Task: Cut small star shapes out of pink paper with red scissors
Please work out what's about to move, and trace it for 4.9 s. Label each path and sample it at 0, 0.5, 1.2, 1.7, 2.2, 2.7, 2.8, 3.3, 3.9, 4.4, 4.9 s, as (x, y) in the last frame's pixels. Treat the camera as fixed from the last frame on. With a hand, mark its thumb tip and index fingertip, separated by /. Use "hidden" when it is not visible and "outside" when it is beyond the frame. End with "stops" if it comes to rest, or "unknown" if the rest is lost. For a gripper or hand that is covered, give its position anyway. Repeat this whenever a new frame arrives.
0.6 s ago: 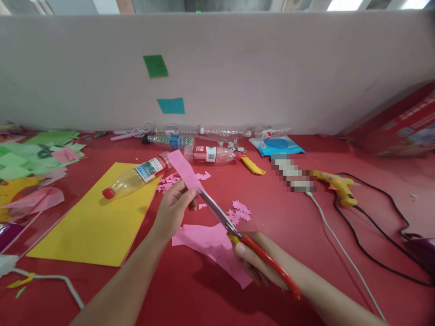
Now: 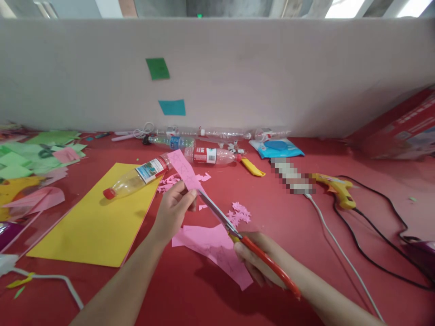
red-handled scissors: (238, 236) (238, 237) (240, 239) (239, 238) (238, 237) (237, 237) (237, 237) (238, 235) (246, 218) (239, 217) (239, 210)
pink paper strip: (186, 171) (187, 173) (182, 176) (181, 188) (185, 193) (186, 193) (186, 193) (181, 188) (209, 203) (217, 214) (221, 207)
left hand: (195, 191)/(196, 199) (197, 192)/(198, 199) (190, 189)/(192, 202) (194, 194)/(198, 205) (199, 196)/(203, 209) (200, 196)/(204, 210) (200, 195)/(204, 210) (195, 192)/(198, 206) (214, 223)/(204, 233) (215, 238)/(207, 241) (221, 228)/(215, 236)
right hand: (228, 244)/(245, 260) (226, 254)/(248, 263) (228, 250)/(245, 260) (233, 244)/(239, 265) unknown

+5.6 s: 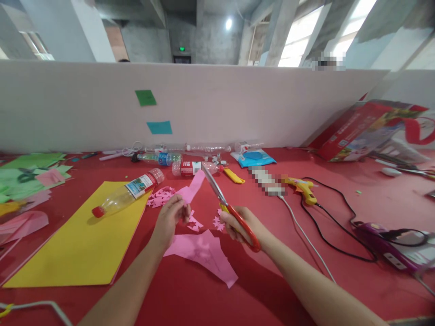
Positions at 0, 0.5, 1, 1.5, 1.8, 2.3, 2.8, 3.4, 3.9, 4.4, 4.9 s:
red-handled scissors: (228, 208) (222, 228) (222, 231) (221, 233) (221, 232) (221, 231) (222, 232) (222, 232) (221, 232) (220, 233) (217, 236)
pink paper strip: (192, 188) (185, 180) (191, 184) (193, 185) (194, 184) (195, 182) (197, 185) (197, 186) (197, 186) (189, 181) (183, 182)
left hand: (187, 202)/(184, 208) (178, 197)/(179, 206) (182, 199)/(183, 210) (184, 200)/(184, 210) (184, 200)/(184, 210) stops
right hand: (215, 215)/(228, 226) (213, 239)/(231, 247) (211, 247)/(232, 251) (209, 243)/(226, 254) (210, 243)/(226, 253) (210, 241)/(225, 251) (210, 243)/(226, 251) (210, 243)/(227, 251) (210, 242)/(227, 251) (210, 238)/(225, 255) (208, 240)/(219, 260)

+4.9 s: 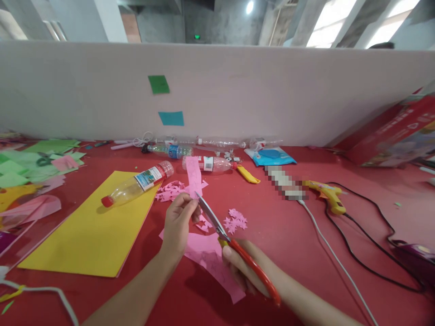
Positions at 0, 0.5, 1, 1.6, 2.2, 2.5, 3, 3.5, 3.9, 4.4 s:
pink paper strip: (194, 177) (193, 178) (197, 175) (193, 174) (203, 181) (209, 187) (216, 189) (218, 205) stops
left hand: (197, 201)/(195, 210) (197, 201)/(195, 210) (194, 201)/(192, 208) (194, 197)/(191, 206) (189, 198)/(186, 210) (191, 201)/(185, 213) (196, 197)/(196, 208) (191, 201)/(188, 208) stops
right hand: (221, 246)/(230, 267) (215, 245)/(233, 262) (217, 247)/(233, 263) (217, 248)/(233, 262) (223, 250)/(238, 265) (223, 249)/(240, 266) (218, 246)/(235, 264) (224, 250)/(240, 267) (223, 254)/(242, 269) (223, 249)/(238, 268)

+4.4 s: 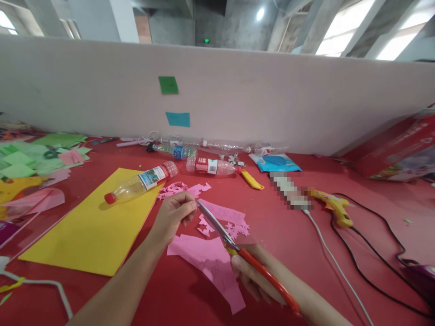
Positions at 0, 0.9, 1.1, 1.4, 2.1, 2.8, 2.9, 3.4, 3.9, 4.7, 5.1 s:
pink paper strip: (222, 213) (222, 210) (223, 204) (223, 195) (223, 192) (216, 201) (215, 202) (209, 202) stops
left hand: (195, 204)/(192, 211) (195, 203)/(192, 212) (197, 201)/(195, 213) (200, 202)/(197, 215) (203, 202)/(197, 217) (192, 195)/(200, 190) (195, 196)/(203, 189) (194, 223)/(208, 200) (197, 221)/(208, 200) (196, 220)/(204, 199) (199, 217)/(205, 197)
right hand: (225, 256)/(240, 276) (225, 253)/(238, 274) (228, 253)/(239, 274) (229, 253)/(237, 274) (228, 251)/(237, 273) (222, 256)/(236, 279) (221, 256)/(236, 279) (231, 262)/(247, 289) (229, 263)/(246, 286) (222, 260)/(241, 281) (225, 260)/(242, 278)

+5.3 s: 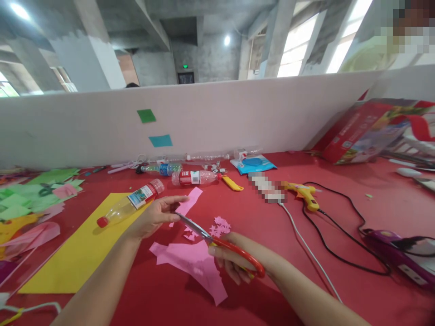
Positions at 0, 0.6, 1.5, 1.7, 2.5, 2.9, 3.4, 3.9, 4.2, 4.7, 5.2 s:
red-handled scissors: (215, 240) (241, 203) (234, 206) (233, 207) (227, 210) (224, 213) (212, 234) stops
pink paper strip: (188, 203) (218, 205) (209, 217) (210, 219) (199, 221) (188, 216) (168, 210) (169, 212) stops
left hand: (182, 216)/(187, 198) (216, 229)/(221, 204) (205, 224)/(209, 216) (204, 228)/(208, 213) (210, 225)/(214, 237) (197, 214)/(200, 226) (179, 203)/(184, 213) (179, 206)/(186, 222) stops
right hand: (207, 248)/(225, 267) (231, 201)/(231, 215) (221, 211)/(230, 221) (221, 216)/(227, 225) (214, 219)/(219, 232) (209, 221)/(220, 232) (199, 244)/(219, 251) (195, 247)/(216, 254) (196, 246)/(215, 256) (197, 242)/(213, 256) (198, 242)/(214, 256)

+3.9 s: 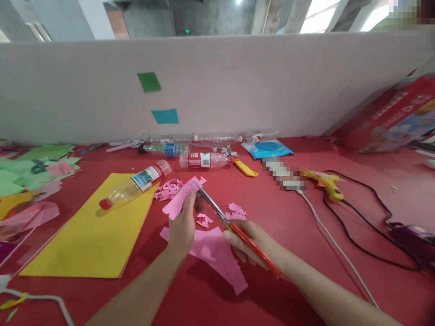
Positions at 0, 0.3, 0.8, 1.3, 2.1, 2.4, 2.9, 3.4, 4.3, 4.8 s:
red-handled scissors: (230, 225) (229, 225) (229, 226) (229, 225) (235, 217) (234, 220) (235, 222) (232, 222) (230, 225) (232, 222)
pink paper strip: (181, 197) (181, 199) (182, 200) (181, 200) (194, 195) (197, 202) (192, 203) (194, 203) (202, 203) (197, 200)
left hand: (192, 190)/(199, 208) (193, 191)/(201, 210) (193, 193)/(199, 209) (193, 192)/(200, 208) (194, 185)/(193, 190) (195, 188)/(192, 201) (192, 189)/(188, 199) (193, 188)/(190, 200) (196, 189)/(194, 201) (195, 188)/(191, 197)
right hand: (214, 237)/(235, 244) (214, 236)/(233, 245) (216, 232)/(231, 246) (216, 232)/(231, 245) (221, 228)/(239, 235) (224, 227)/(235, 243) (224, 229)/(240, 243) (221, 230)/(233, 245) (216, 230)/(227, 249) (218, 228)/(232, 244)

